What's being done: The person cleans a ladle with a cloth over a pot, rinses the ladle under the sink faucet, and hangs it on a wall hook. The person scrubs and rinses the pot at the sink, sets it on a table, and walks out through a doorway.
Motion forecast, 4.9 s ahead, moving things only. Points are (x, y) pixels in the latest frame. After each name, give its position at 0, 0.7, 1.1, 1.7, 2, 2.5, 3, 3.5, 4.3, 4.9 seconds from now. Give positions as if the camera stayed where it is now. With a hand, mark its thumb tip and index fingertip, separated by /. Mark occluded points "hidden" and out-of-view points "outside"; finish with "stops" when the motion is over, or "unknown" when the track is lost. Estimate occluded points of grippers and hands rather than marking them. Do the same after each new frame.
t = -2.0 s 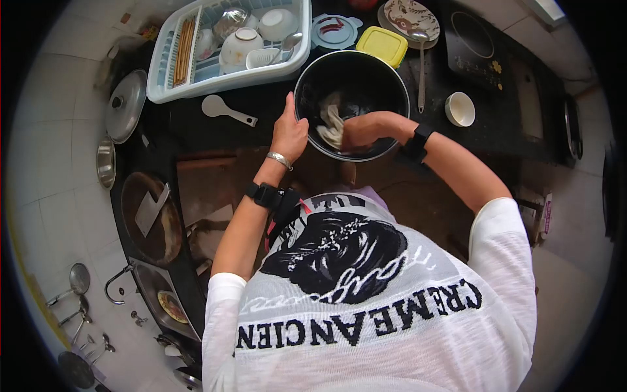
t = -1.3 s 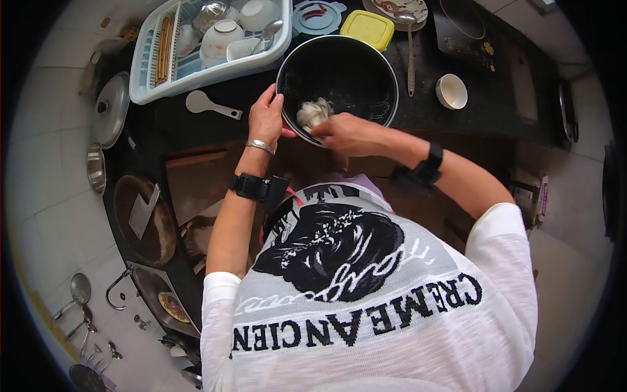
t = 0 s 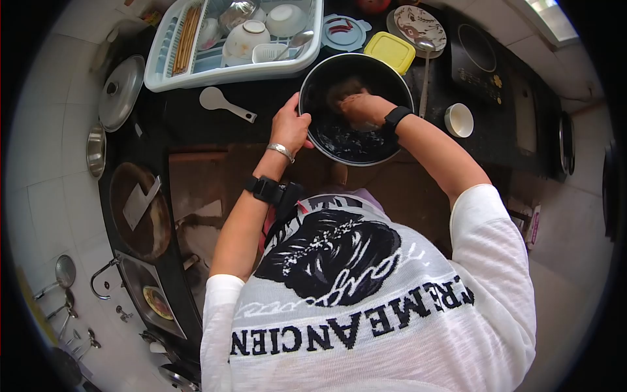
off-white dishcloth: (343, 93) (330, 114) (360, 132) (362, 76) (387, 123) (362, 101) (317, 95) (370, 126) (377, 106) (352, 126)
left hand: (307, 117)/(308, 94) (308, 115)/(308, 95) (308, 109)/(304, 92) (307, 112)/(303, 96) (306, 109)/(304, 93) (307, 123)/(297, 98) (314, 132)/(300, 98) (317, 133)/(299, 100) (317, 124)/(306, 96) (318, 124)/(307, 100)
right hand: (352, 116)/(340, 105) (342, 133)/(337, 130) (362, 124)/(357, 125) (365, 68)/(358, 67) (396, 121)/(399, 118) (381, 103)/(383, 101) (308, 107)/(310, 108) (388, 107)/(385, 107) (410, 129)/(410, 123) (345, 108)/(333, 101)

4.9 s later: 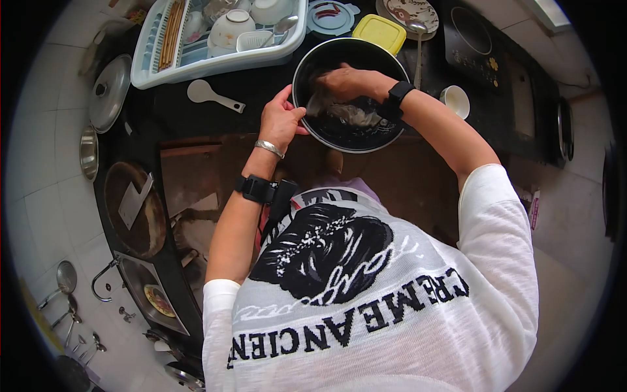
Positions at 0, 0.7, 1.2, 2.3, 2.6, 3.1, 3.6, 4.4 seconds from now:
off-white dishcloth: (343, 111) (324, 111) (310, 85) (339, 79) (368, 84) (331, 111) (332, 97) (348, 83)
left hand: (306, 110)/(294, 86) (304, 108)/(291, 83) (300, 103)/(298, 86) (302, 105)/(292, 87) (302, 105)/(292, 86) (302, 105)/(293, 88) (290, 100)/(276, 81) (327, 79)/(346, 80)
right hand: (334, 93)/(322, 86) (325, 108)/(328, 110) (308, 89)/(309, 96) (353, 51)/(351, 52) (405, 100)/(407, 100) (343, 90)/(334, 95) (357, 99)/(348, 81) (373, 55)/(365, 50)

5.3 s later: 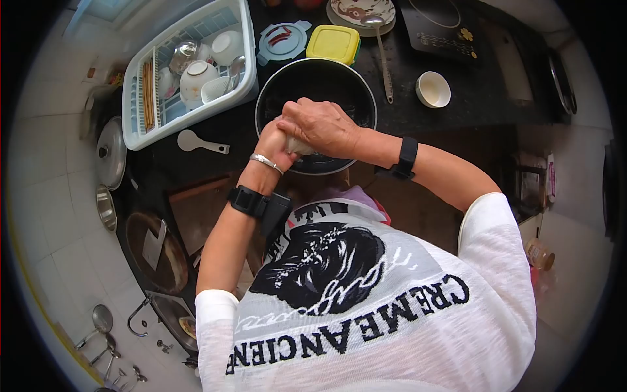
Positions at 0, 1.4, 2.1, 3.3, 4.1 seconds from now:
off-white dishcloth: (299, 145) (299, 116) (292, 105) (393, 89) (420, 137)
steel ladle: (381, 53) (381, 53) (381, 53) (380, 47) (351, 114)
left hand: (291, 111)/(300, 117) (324, 133)/(324, 120) (322, 136)/(311, 134) (311, 118)/(309, 111) (304, 83)/(298, 71)
right hand: (282, 127)/(290, 117) (276, 112)/(268, 103) (277, 101)/(287, 106) (381, 60)/(387, 58) (381, 133)/(379, 136)

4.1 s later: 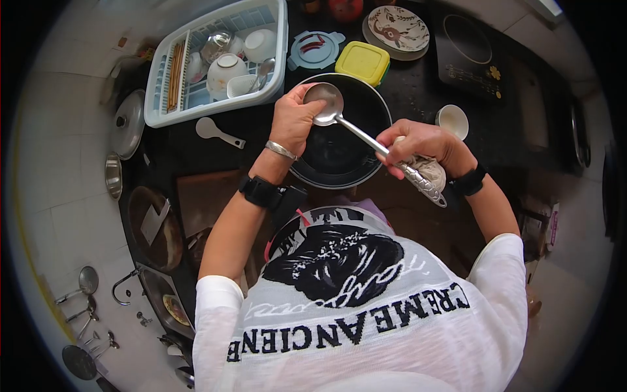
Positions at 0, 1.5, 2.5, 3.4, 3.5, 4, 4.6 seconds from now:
off-white dishcloth: (427, 173) (345, 142) (336, 126) (329, 124) (332, 129) (326, 141) (334, 136)
steel ladle: (367, 139) (314, 142) (311, 143) (299, 137) (294, 139) (299, 142) (297, 149)
left hand: (328, 100)/(325, 86) (315, 144)/(312, 144) (309, 159)/(316, 138) (297, 148)/(304, 130) (295, 148)/(302, 131) (301, 150)/(304, 136) (293, 167)/(305, 143)
right hand: (391, 163)/(389, 166) (347, 123)/(347, 119) (337, 118)/(328, 113) (331, 137)/(338, 134) (340, 137)/(350, 127) (330, 130)/(319, 120) (333, 124)/(320, 116)

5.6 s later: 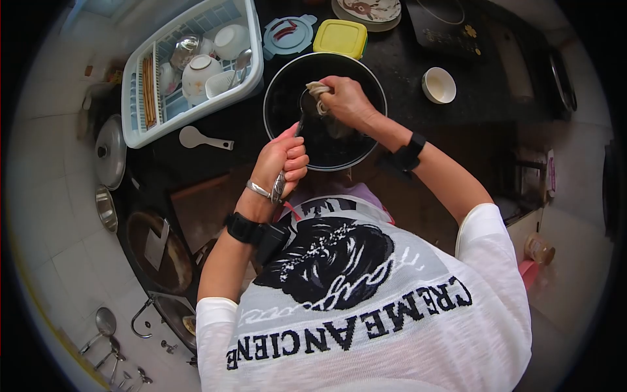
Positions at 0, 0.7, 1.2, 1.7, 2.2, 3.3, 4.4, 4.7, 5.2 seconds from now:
off-white dishcloth: (321, 99) (337, 111) (310, 95) (322, 119) (315, 117) (328, 127) (333, 107) (337, 100) (327, 101)
steel ladle: (298, 130) (294, 130) (292, 130) (296, 135) (292, 130) (300, 128) (300, 129) (303, 125) (308, 111)
left hand: (300, 138)/(304, 122) (295, 140)/(297, 122) (294, 139)/(300, 122) (299, 145)/(305, 125) (301, 128)/(295, 131) (300, 130)/(304, 118) (297, 144)/(311, 120) (297, 140)/(311, 119) (304, 124)/(317, 103)
right hand: (323, 92)/(320, 87) (349, 137)/(339, 132) (324, 102)/(308, 92) (336, 129)/(326, 126) (306, 106)/(309, 106) (346, 113)/(335, 102) (330, 97)/(323, 95) (336, 82)/(332, 73) (331, 77)/(326, 74)

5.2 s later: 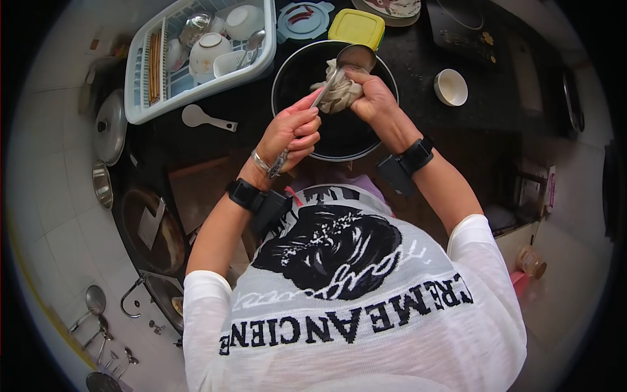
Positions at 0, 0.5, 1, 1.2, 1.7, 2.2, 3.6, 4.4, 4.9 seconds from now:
off-white dishcloth: (339, 90) (338, 98) (347, 98) (335, 85) (333, 96) (322, 106) (336, 105) (347, 81) (339, 83)
steel ladle: (319, 98) (301, 107) (302, 113) (310, 114) (311, 123) (308, 116) (317, 113) (310, 108) (308, 105)
left hand: (314, 111)/(329, 92) (292, 120)/(308, 113) (301, 124)/(308, 113) (311, 126)/(317, 111) (313, 137)/(320, 119) (311, 129)/(321, 113) (320, 131)/(326, 104) (299, 133)/(312, 109) (301, 131)/(312, 106)
right hand: (345, 66)/(340, 62) (351, 110)/(348, 81) (356, 94)/(351, 86) (344, 83)/(347, 72) (342, 108)/(333, 101) (333, 108)/(321, 94) (341, 90)/(331, 83) (352, 67)/(344, 56) (347, 58)/(348, 51)

